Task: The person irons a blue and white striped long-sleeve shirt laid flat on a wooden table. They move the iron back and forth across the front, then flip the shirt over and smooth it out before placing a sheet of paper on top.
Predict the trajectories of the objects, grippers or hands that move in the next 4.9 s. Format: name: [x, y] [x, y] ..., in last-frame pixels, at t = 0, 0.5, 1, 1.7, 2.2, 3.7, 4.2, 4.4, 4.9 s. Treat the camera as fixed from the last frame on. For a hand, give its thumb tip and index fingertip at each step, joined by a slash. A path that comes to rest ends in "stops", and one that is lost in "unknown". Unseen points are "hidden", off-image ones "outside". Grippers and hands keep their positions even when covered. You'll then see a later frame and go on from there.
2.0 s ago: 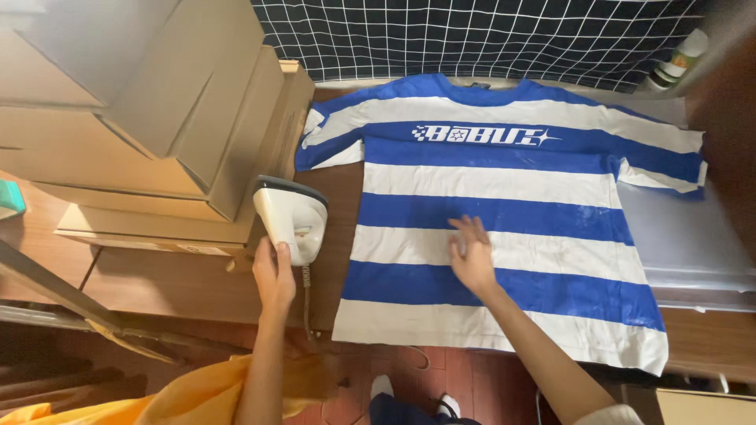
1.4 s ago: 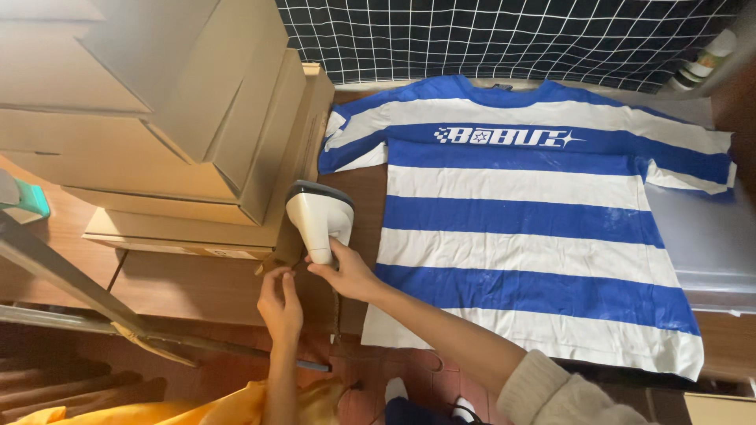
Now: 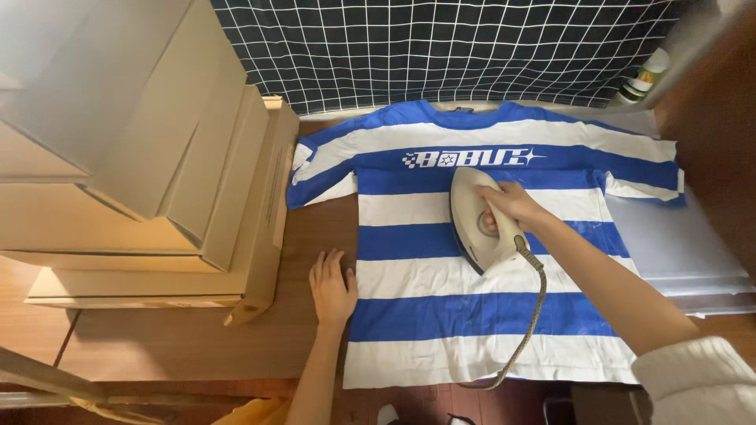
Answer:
white corded clothes iron: [484, 221] [473, 229] [460, 233] [431, 238] [414, 238] [404, 277] [405, 305] [403, 320] [399, 362]
left hand: [349, 271]/[341, 252] [359, 272]/[347, 251] [358, 274]/[350, 252] [356, 275]/[348, 254] [353, 275]/[348, 255] [325, 271]/[327, 257] [320, 284]/[323, 272] [315, 288]/[318, 277] [314, 287]/[317, 276]
right hand: [474, 189]/[482, 197] [464, 200]/[475, 210] [450, 206]/[464, 203] [425, 211]/[435, 206] [404, 217]/[412, 208] [405, 270]/[393, 247] [407, 300]/[389, 279] [406, 316]/[385, 294] [410, 366]/[378, 350]

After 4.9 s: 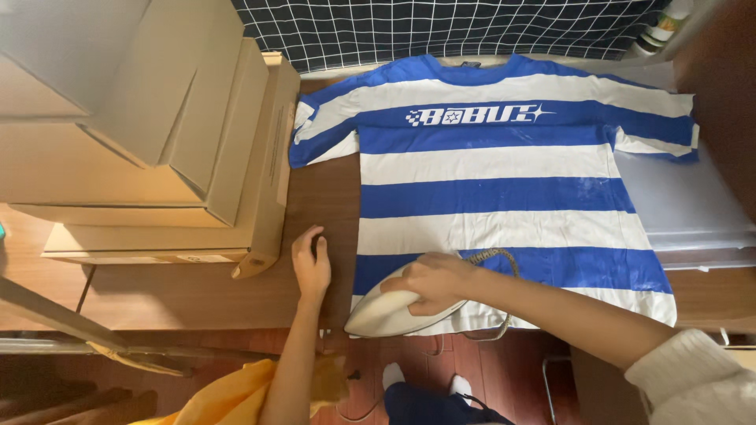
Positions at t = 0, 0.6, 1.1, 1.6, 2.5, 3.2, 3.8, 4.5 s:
white corded clothes iron: [404, 303] [425, 192] [423, 161] [421, 174] [414, 213] [410, 267] [411, 301] [476, 162]
left hand: [320, 238]/[323, 229] [331, 236]/[326, 220] [331, 235]/[324, 220] [330, 234]/[324, 221] [329, 235]/[323, 222] [329, 236]/[325, 221] [331, 235]/[326, 221] [365, 226]/[356, 202]
right hand: [414, 307]/[384, 293] [429, 190]/[430, 170] [420, 150]/[425, 134] [417, 162]/[423, 151] [411, 208]/[413, 192] [412, 267]/[402, 248] [427, 312]/[405, 292] [479, 154]/[485, 134]

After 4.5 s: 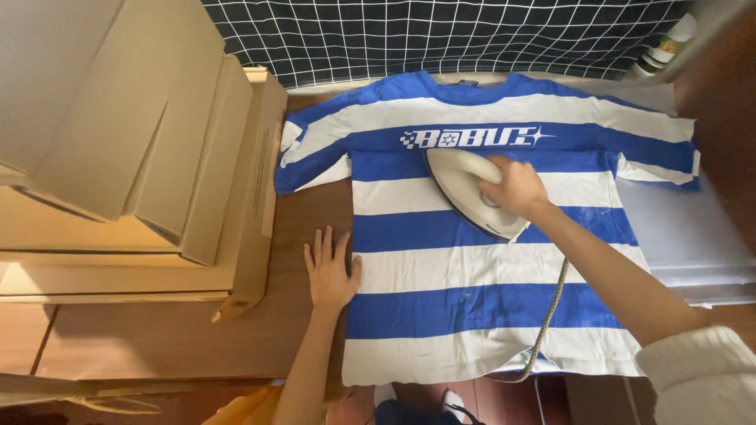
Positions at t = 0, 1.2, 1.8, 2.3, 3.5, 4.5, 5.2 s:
white corded clothes iron: [476, 192] [463, 248] [461, 289] [460, 320] [432, 242] [415, 312] [421, 364]
left hand: [358, 259]/[348, 234] [356, 260]/[348, 235] [357, 261]/[349, 236] [357, 262]/[350, 237] [338, 255]/[339, 236] [338, 255]/[341, 236] [345, 256]/[341, 236]
right hand: [479, 184]/[485, 162] [469, 243]/[462, 226] [468, 288]/[457, 266] [473, 322]/[455, 298] [427, 228]/[440, 214] [419, 312]/[416, 288] [436, 379]/[421, 352]

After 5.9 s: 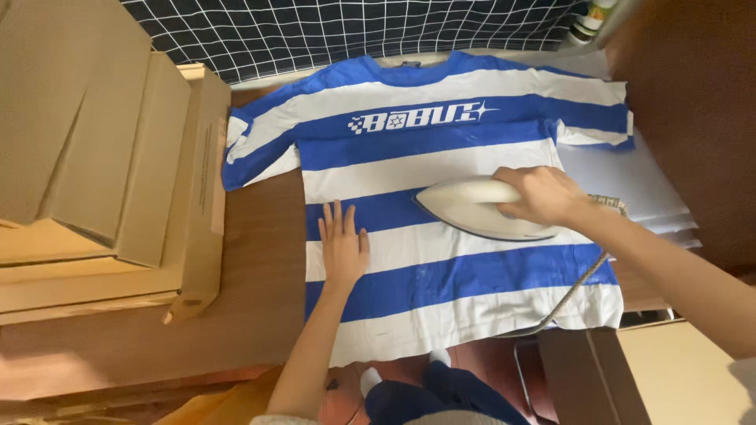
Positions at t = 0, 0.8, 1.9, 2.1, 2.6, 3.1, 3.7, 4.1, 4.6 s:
white corded clothes iron: [486, 207] [463, 165] [461, 250] [462, 270] [472, 311] [469, 224] [434, 245] [438, 308] [503, 194]
left hand: [362, 232]/[352, 207] [371, 233]/[359, 208] [364, 235]/[359, 210] [365, 236]/[359, 210] [365, 236]/[359, 211] [347, 244]/[347, 222] [334, 252]/[332, 232] [330, 244]/[334, 227] [387, 211]/[373, 194]
right hand: [502, 210]/[496, 183] [463, 157]/[455, 142] [471, 249]/[452, 230] [476, 272]/[456, 254] [488, 319]/[466, 300] [465, 214]/[472, 197] [433, 240]/[429, 222] [444, 319]/[429, 300] [522, 193]/[513, 170]

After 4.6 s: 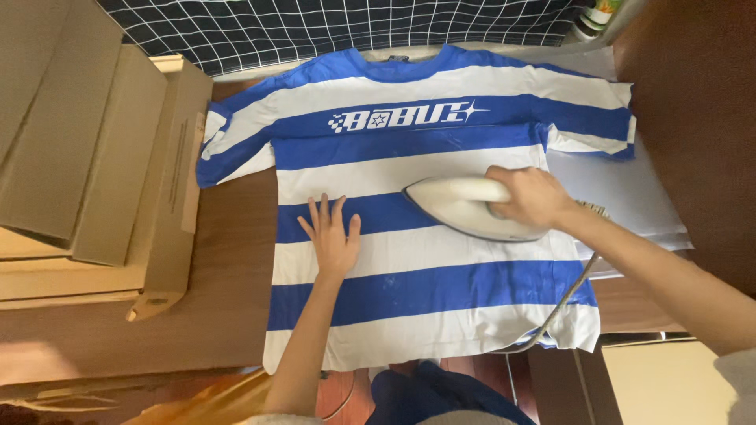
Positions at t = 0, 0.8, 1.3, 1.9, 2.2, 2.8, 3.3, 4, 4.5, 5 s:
white corded clothes iron: [475, 207] [486, 169] [480, 202] [474, 249] [474, 273] [485, 318] [483, 299] [447, 289] [459, 337] [531, 199]
left hand: [356, 217]/[344, 198] [370, 223]/[353, 198] [368, 223]/[352, 197] [367, 228]/[353, 201] [366, 232]/[354, 205] [367, 232]/[355, 205] [364, 235]/[353, 208] [344, 246]/[341, 219] [344, 244]/[340, 221] [388, 217]/[379, 196]
right hand: [494, 207]/[486, 181] [498, 161]/[485, 140] [491, 195]/[473, 178] [489, 247]/[470, 229] [494, 275]/[476, 257] [503, 328]/[491, 307] [504, 302]/[494, 278] [465, 296]/[454, 269] [480, 343]/[467, 323] [550, 200]/[547, 177]

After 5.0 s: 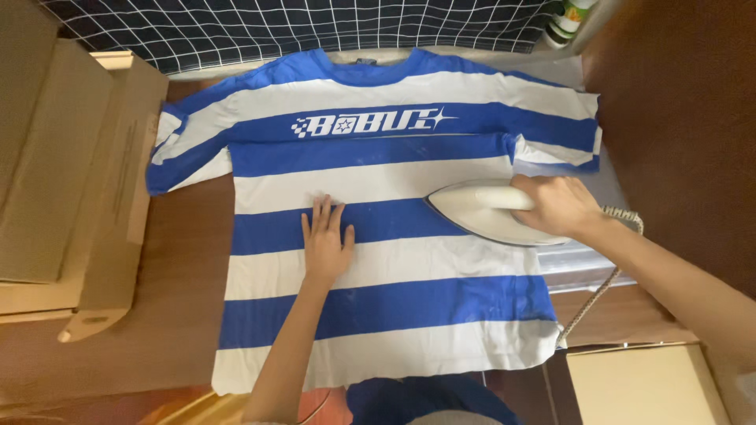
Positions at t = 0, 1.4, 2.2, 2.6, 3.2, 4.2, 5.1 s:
white corded clothes iron: [496, 211] [509, 211] [542, 238] [479, 210] [450, 247] [465, 329] [506, 285]
left hand: [352, 227]/[343, 205] [396, 194]/[395, 170] [385, 213]/[380, 188] [355, 247]/[349, 222] [338, 256]/[331, 231] stops
right hand: [514, 213]/[512, 189] [523, 205]/[506, 191] [554, 236]/[548, 214] [479, 196]/[483, 177] [447, 242]/[449, 224] [476, 340]/[464, 309] [523, 292]/[518, 266]

